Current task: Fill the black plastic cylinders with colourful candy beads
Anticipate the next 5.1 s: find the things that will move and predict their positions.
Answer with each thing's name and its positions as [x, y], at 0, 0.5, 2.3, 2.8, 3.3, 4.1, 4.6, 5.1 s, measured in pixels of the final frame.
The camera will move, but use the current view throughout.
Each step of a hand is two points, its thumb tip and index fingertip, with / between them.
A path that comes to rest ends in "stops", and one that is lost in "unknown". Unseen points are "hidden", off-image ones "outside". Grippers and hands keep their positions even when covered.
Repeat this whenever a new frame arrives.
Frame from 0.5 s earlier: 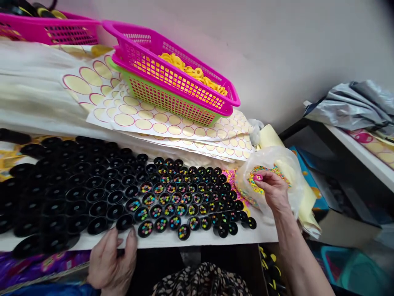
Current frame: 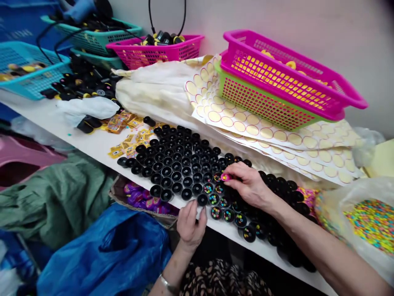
small pink scoop: [225, 177] [214, 174] [385, 223] [378, 214] [242, 170] outside [390, 212] [390, 210]
right hand: [226, 180]/[223, 180] [219, 176]/[216, 180] [375, 227]/[379, 230] [373, 220]/[374, 211] [240, 178]/[240, 174] outside [385, 215]/outside [386, 218]/[383, 207]

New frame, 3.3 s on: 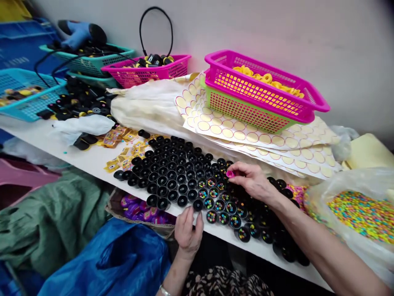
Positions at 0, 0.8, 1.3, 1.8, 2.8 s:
small pink scoop: [230, 173] [390, 208] [364, 200] [356, 198] [338, 199]
right hand: [229, 181]/[229, 178] [374, 199]/[376, 205] [361, 204]/[371, 209] [353, 205]/[351, 195] [333, 200]/[334, 197]

